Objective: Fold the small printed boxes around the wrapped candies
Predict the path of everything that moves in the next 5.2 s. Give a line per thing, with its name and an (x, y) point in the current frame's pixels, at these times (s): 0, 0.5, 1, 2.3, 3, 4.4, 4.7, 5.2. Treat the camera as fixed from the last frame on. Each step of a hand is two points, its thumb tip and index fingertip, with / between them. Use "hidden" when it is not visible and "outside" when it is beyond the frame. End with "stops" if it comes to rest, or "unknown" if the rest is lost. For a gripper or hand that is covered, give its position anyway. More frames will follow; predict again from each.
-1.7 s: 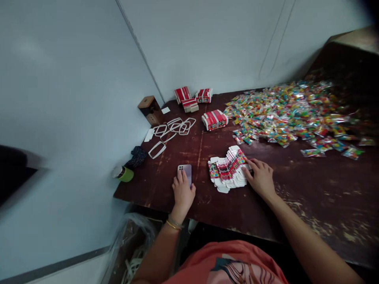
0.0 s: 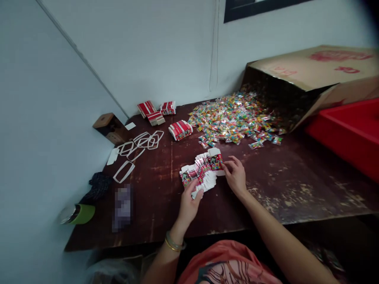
small printed candy box: hidden (220, 206) (225, 214) (245, 236) (242, 249) (222, 203) (228, 206) (229, 212)
small printed candy box: (216, 162) (226, 162) stops
colourful wrapped candy: hidden hidden hidden hidden hidden (238, 187) (237, 198) hidden
left hand: (202, 190)/(200, 180) (226, 202)/(225, 196) (232, 214)/(227, 206) (249, 243)/(242, 215) (236, 240)/(232, 215) (231, 210)/(225, 198) (237, 218)/(232, 202) (224, 199)/(234, 209)
right hand: (223, 164)/(223, 165) (227, 192)/(223, 184) (231, 203)/(226, 193) (255, 226)/(256, 228) (240, 231)/(241, 246) (248, 187)/(246, 187) (247, 194)/(242, 195) (240, 201)/(235, 199)

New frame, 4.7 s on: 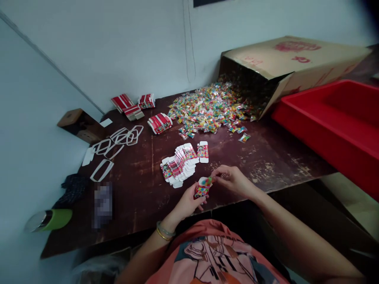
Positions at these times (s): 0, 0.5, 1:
left hand: (208, 199)/(206, 186) (197, 184)/(207, 192) (206, 196)/(208, 195)
right hand: (215, 177)/(212, 178) (210, 184)/(207, 182) (208, 196)/(202, 192)

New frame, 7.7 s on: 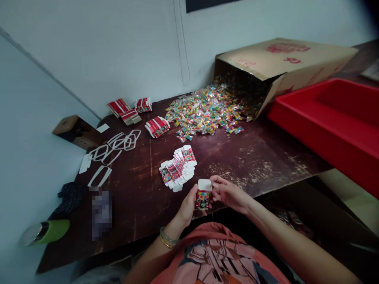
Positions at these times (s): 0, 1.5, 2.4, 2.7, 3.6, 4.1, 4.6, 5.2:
small printed candy box: hidden (188, 155) (197, 200) (200, 202) (213, 224) (206, 229) (206, 227) (195, 229)
left hand: (199, 186)/(211, 193) (193, 187)/(196, 185) (205, 200)/(206, 191) (212, 209)/(210, 198) (211, 218)/(210, 211) (204, 219)/(202, 201) (201, 224)/(203, 201) (188, 234)/(200, 219)
right hand: (214, 190)/(213, 185) (261, 187)/(258, 186) (204, 202)/(200, 196) (202, 206)/(202, 203) (222, 212)/(219, 212) (206, 219)/(203, 217) (205, 215)/(202, 217) (225, 146)/(223, 144)

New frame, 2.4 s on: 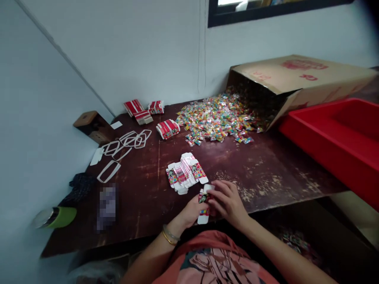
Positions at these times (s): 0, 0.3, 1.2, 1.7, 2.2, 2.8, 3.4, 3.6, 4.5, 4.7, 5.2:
small printed candy box: (204, 204) (207, 206) (220, 230) (212, 234) (212, 233) (201, 233) (204, 192) (206, 198) (208, 204) (214, 203) (214, 205)
colourful wrapped candy: hidden hidden hidden hidden hidden hidden (221, 197) (222, 205) hidden hidden hidden
left hand: (212, 205)/(212, 197) (219, 215)/(217, 203) (217, 224)/(216, 217) (209, 224)/(207, 206) (207, 229)/(208, 206) (193, 238)/(204, 224) (208, 195)/(207, 187) (203, 188)/(210, 193) (204, 192)/(214, 202) (213, 203)/(217, 203) (214, 203)/(220, 198)
right hand: (211, 207)/(207, 200) (209, 210)/(209, 208) (229, 219)/(225, 219) (212, 225)/(208, 223) (210, 221)/(207, 222) (234, 153)/(232, 151) (223, 217)/(218, 204) (223, 208)/(220, 202) (217, 196)/(212, 189) (215, 203)/(212, 197) (218, 199)/(212, 197)

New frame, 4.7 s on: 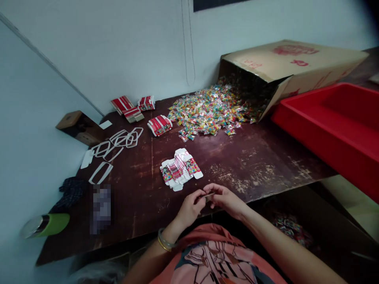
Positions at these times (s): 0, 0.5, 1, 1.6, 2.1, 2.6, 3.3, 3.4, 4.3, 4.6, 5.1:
small printed candy box: (207, 198) (207, 199) (275, 195) hidden hidden hidden hidden hidden hidden hidden hidden
small printed candy box: hidden hidden hidden (184, 192) (202, 208) (212, 203) (210, 226) (212, 228) (212, 230) (211, 231) (183, 217)
left hand: (207, 197)/(210, 197) (208, 198)/(213, 191) (207, 191)/(211, 188) (188, 189)/(192, 188) (211, 218)/(210, 209) (210, 203)/(206, 190) (206, 212)/(205, 209) (210, 219)/(205, 202) (215, 232)/(220, 222) (214, 229)/(217, 210) (184, 224)/(181, 217)
right hand: (209, 198)/(205, 191) (211, 194)/(205, 192) (267, 188)/(262, 186) (197, 203)/(190, 200) (202, 207)/(203, 207) (219, 193)/(218, 195) (214, 210)/(212, 211) (214, 217)/(213, 214) (211, 216)/(208, 219) (216, 225)/(204, 220) (224, 141)/(221, 139)

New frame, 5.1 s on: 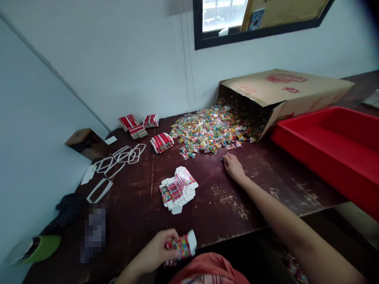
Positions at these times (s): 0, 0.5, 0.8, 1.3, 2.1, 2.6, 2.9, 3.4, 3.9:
small printed candy box: (181, 247) (196, 217) (203, 221) (204, 220) (215, 231) (212, 233) (207, 239) hidden hidden
colourful wrapped candy: (223, 159) (212, 205) (207, 203) (206, 220) hidden hidden hidden hidden hidden
left hand: (182, 256)/(179, 247) (202, 222)/(200, 210) (210, 233)/(208, 219) (211, 227)/(210, 216) (214, 235)/(218, 229) (210, 236)/(218, 230) (210, 232)/(216, 225) (196, 222)/(201, 213) (200, 232)/(207, 226)
right hand: (225, 161)/(222, 158) (214, 208)/(211, 205) (211, 202)/(210, 203) (212, 211)/(213, 215) (215, 234)/(210, 224) (213, 232)/(207, 226) (210, 236)/(202, 226) (251, 215)/(244, 206) (198, 189)/(191, 181)

